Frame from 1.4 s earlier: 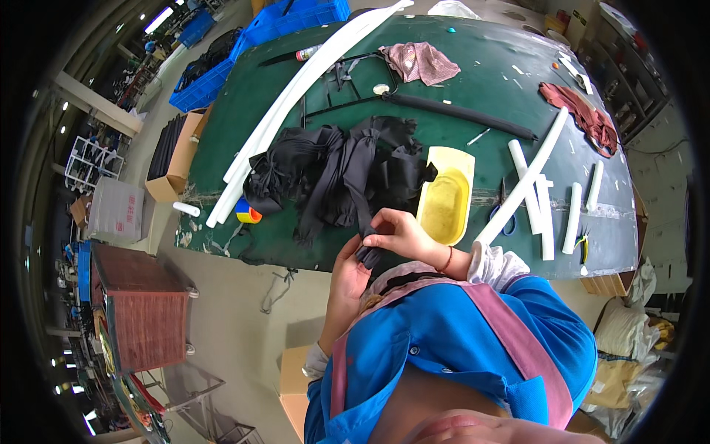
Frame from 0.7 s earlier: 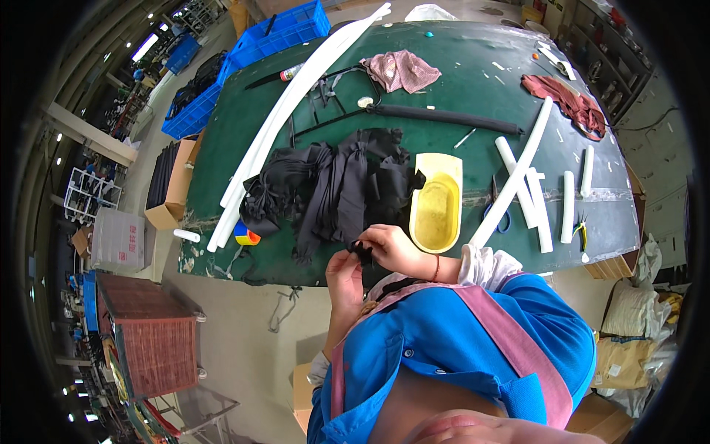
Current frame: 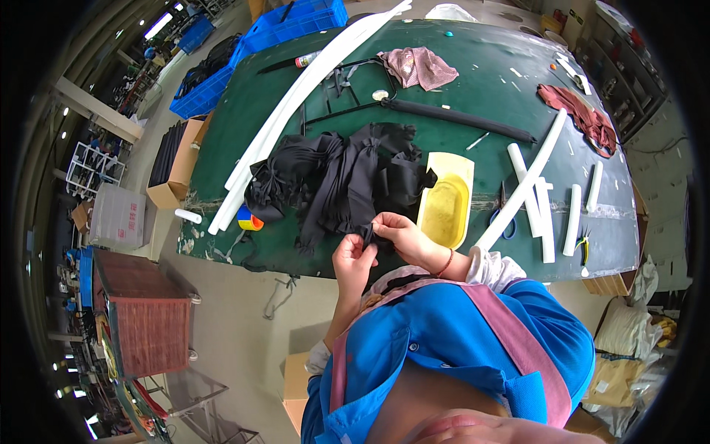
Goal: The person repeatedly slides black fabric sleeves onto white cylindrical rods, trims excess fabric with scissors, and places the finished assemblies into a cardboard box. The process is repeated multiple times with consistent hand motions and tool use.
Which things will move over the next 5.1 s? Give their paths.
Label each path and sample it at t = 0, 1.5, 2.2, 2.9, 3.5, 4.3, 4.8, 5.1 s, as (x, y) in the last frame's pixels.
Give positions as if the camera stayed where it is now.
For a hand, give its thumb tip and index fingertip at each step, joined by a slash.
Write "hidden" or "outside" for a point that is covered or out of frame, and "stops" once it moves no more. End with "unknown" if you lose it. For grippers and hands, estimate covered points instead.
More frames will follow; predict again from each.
black fabric sleeve: (364, 211) (362, 208) (332, 181) (353, 178) (356, 175) (344, 184) (342, 188) (344, 194)
long white foam tube: (528, 182) (528, 182) (537, 174) (451, 256) (353, 219) (405, 250) (345, 215) (370, 228)
left hand: (373, 243)/(368, 243) (370, 239)/(369, 235) (274, 196)/(267, 197) (355, 221)/(342, 223) (334, 223)/(330, 227) (353, 215)/(345, 217) (339, 214)/(334, 221) (361, 215)/(357, 218)
right hand: (373, 225)/(373, 228) (398, 252)/(395, 240) (468, 211)/(458, 190) (357, 229)/(354, 208) (350, 219)/(360, 217) (363, 209)/(363, 200) (357, 222)/(366, 217) (372, 223)/(378, 219)

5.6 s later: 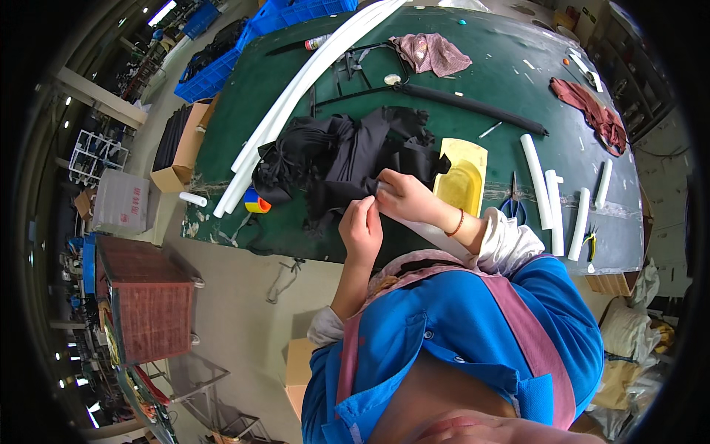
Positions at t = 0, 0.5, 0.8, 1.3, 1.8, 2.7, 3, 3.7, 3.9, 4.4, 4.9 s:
black fabric sleeve: (355, 183) (332, 190) (323, 186) (322, 173) (313, 160) (313, 156) (299, 152) (326, 167) (325, 183) (334, 185) (336, 187)
long white foam tube: (430, 234) (418, 235) (391, 217) (434, 235) (388, 209) (393, 213) (399, 218) (440, 247) (441, 255) (444, 254) (449, 257)
left hand: (375, 202)/(373, 195) (337, 182)/(356, 167) (345, 176)/(343, 172) (377, 179)/(366, 172) (374, 184)/(367, 179) (384, 194)/(379, 188) (357, 186)/(360, 166) (321, 171)/(324, 156) (280, 161)/(292, 142) (271, 159)/(280, 138) (277, 174)/(286, 145)
right hand: (379, 193)/(382, 187) (362, 195)/(360, 198) (390, 231)/(399, 220) (371, 205)/(382, 195) (378, 222)/(383, 198) (384, 221)/(387, 214) (399, 219)/(391, 216) (416, 204)/(392, 213) (419, 211)/(399, 223) (416, 218)/(402, 218) (421, 225)/(405, 221)

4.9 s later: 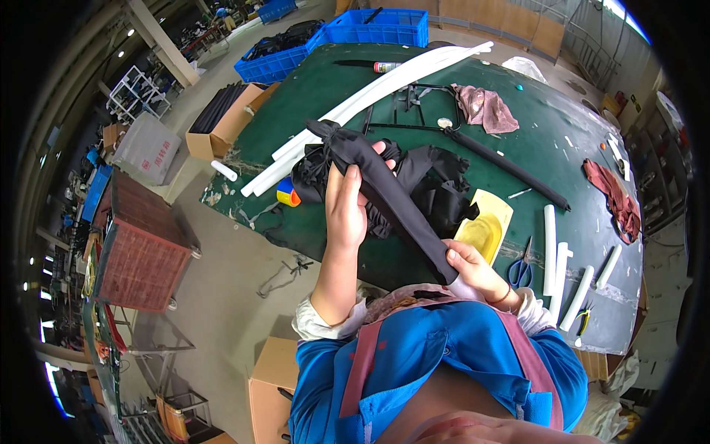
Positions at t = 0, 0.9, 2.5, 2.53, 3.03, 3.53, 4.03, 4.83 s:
black fabric sleeve: (388, 195) (417, 200) (445, 251) (445, 251) (435, 247) (427, 260) (415, 287) (431, 276)
long white foam tube: (463, 289) (478, 293) hidden hidden hidden hidden hidden hidden
left hand: (348, 164)/(361, 144) (430, 215)/(423, 196) (410, 192)/(412, 193) (407, 190)/(408, 190) (391, 178)/(393, 180) (394, 235)/(397, 221) (374, 272)/(383, 264) (400, 266)/(399, 260)
right hand: (447, 253)/(432, 247) (440, 247)/(428, 226) (435, 196)/(428, 192) (434, 196)/(428, 192) (429, 197)/(428, 200) (408, 229)/(412, 218) (408, 273)/(402, 267) (421, 263)/(418, 260)

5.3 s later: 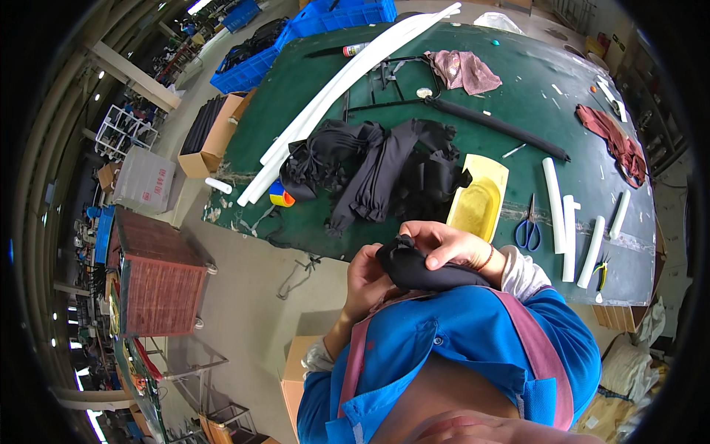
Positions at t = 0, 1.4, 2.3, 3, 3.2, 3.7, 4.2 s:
black fabric sleeve: (419, 272) (427, 249) (432, 241) (397, 207) (369, 203) (365, 187) (355, 190)
long white foam tube: hidden hidden hidden (481, 275) (462, 273) (446, 266) (440, 257)
left hand: (399, 273)/(389, 252) (401, 228)/(400, 219) (396, 240)/(398, 236) (344, 158)/(345, 155) (311, 161)/(310, 160) (360, 163)/(359, 167) (303, 140)/(314, 144)
right hand: (429, 265)/(407, 247) (404, 228)/(412, 212) (420, 220)/(435, 215) (408, 236)/(409, 233) (427, 257)/(420, 246) (397, 246)/(405, 222) (389, 231)/(388, 229)

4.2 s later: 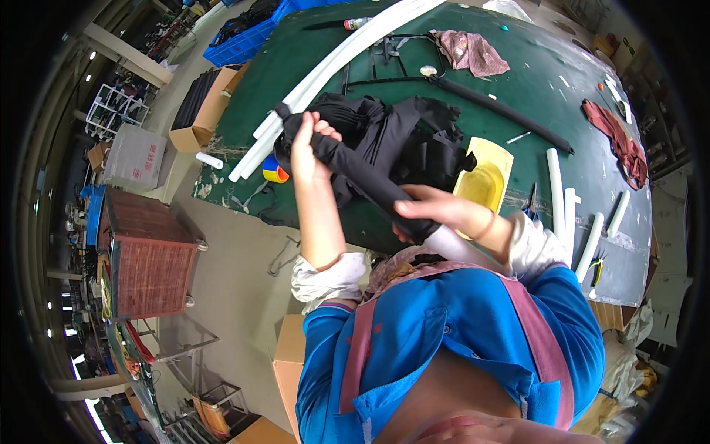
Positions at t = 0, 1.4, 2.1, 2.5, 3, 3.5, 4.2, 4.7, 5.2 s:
black fabric sleeve: (357, 169) (353, 158) (367, 170) (364, 160) (347, 169) (334, 116) (336, 124) (328, 153) (343, 209)
long white foam tube: (446, 244) hidden (463, 252) (470, 251) (472, 260) (435, 226) (445, 236) (436, 224) (449, 209)
left hand: (302, 113)/(314, 117) (373, 152)/(363, 130) (309, 114)/(313, 130) (294, 112)/(298, 126) (254, 122)/(275, 125) (351, 115)/(358, 118) (341, 115)/(342, 118) (303, 126)/(314, 125) (329, 219)/(321, 214)
right hand: (395, 215)/(392, 212) (397, 226)/(387, 213) (415, 231)/(413, 231) (418, 217)/(411, 228) (445, 250)/(438, 253) (382, 179)/(376, 195) (405, 205)/(401, 219) (433, 238)/(421, 235) (464, 218)/(448, 196)

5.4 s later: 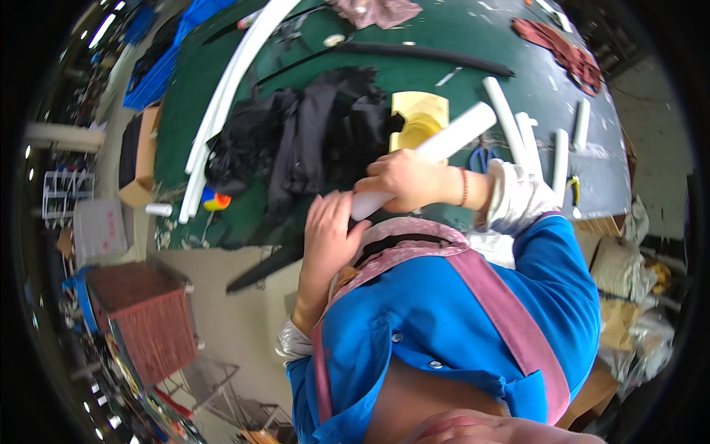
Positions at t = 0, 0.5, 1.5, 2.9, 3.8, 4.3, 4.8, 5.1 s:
black fabric sleeve: (286, 255) (340, 250) (340, 246) (353, 263) (353, 265) (198, 247) (281, 215) (316, 204)
long white foam tube: (369, 202) (356, 171) (352, 172) (374, 242) (357, 241) (93, 239) (174, 205) hidden
blue-handled scissors: (483, 155) (481, 151) (409, 205) (439, 232) (508, 157) stops
short white foam tube piece: hidden hidden hidden (376, 120) (478, 112) (513, 142) stops
left hand: (359, 223)/(343, 194) (351, 211)/(354, 201) (345, 204)/(351, 197) (348, 175)/(380, 174) (338, 222)/(388, 219) (103, 266)/(91, 196) (170, 183)/(176, 174) (150, 228)/(163, 213)
right hand: (390, 201)/(363, 185) (476, 167)/(492, 151) (400, 235)/(391, 193) (422, 240)/(421, 235) (464, 119)/(473, 110) (361, 218)/(336, 145) (356, 256)/(333, 224) (396, 257)/(370, 221)

